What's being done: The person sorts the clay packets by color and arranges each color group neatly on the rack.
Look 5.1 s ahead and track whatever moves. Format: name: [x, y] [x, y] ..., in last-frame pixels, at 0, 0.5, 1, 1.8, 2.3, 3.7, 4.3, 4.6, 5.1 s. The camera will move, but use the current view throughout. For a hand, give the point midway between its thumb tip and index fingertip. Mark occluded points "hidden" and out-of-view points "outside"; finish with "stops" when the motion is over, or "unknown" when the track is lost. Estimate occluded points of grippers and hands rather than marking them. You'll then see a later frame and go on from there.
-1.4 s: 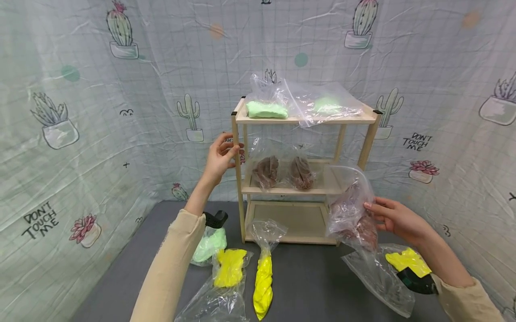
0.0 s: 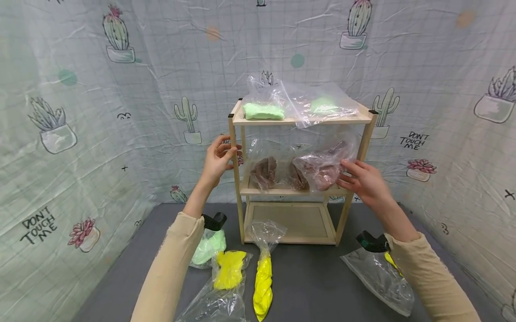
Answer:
bag of brown clay: [322, 167] [317, 162] [319, 153] [321, 163] [322, 167] [318, 171] stops
right hand: [341, 160] [333, 148] [325, 139] unknown

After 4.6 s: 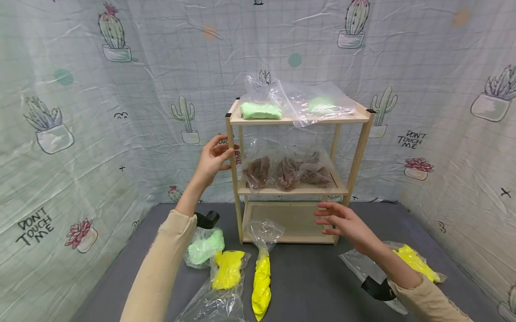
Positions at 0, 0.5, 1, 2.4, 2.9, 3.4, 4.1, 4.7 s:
long twisted bag of yellow clay: [261, 279] [261, 279] [261, 279] [261, 281] [262, 279] [266, 277] [273, 264] [277, 240]
right hand: [320, 210] [300, 237] [280, 262] [262, 273] [265, 269] [268, 266] [274, 252] [278, 230]

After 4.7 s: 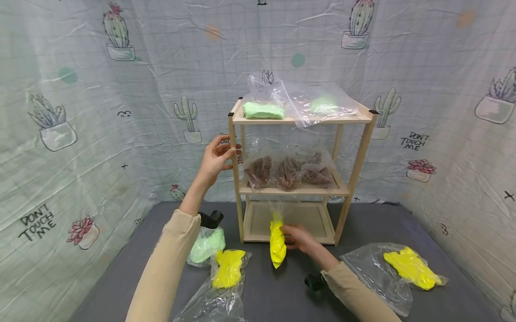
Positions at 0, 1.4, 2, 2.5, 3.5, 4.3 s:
long twisted bag of yellow clay: [277, 240] [260, 220] stops
right hand: [279, 230] [262, 212] [262, 215] [263, 219] [291, 247] [330, 260]

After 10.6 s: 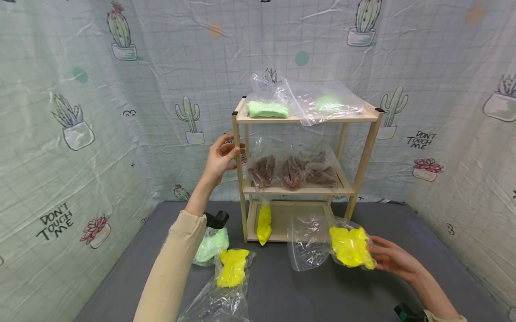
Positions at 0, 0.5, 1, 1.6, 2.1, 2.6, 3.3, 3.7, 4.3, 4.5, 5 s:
wide bag of flat yellow clay: [347, 246] [329, 238] [315, 231] [303, 222] [294, 216] [290, 216] [284, 224] stops
right hand: [364, 241] [346, 237] [333, 233] [317, 227] [306, 223] [300, 225] [301, 228] [302, 227] [300, 234] [294, 237] [276, 249]

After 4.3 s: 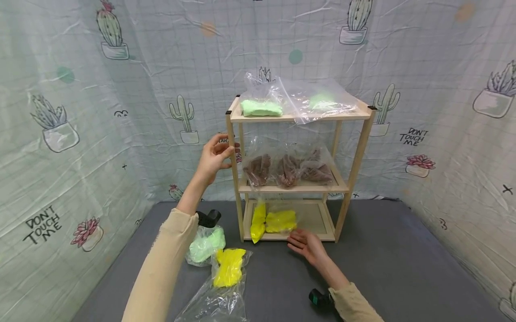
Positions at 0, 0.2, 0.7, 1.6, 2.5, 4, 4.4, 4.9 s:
bag of flat yellow clay: [228, 270] [228, 270] [228, 270] [228, 270] [229, 271] [265, 269] [280, 264] [292, 262]
right hand: [296, 231] [290, 235] [272, 247] [253, 251] [245, 253] [281, 255] [296, 253] [309, 251]

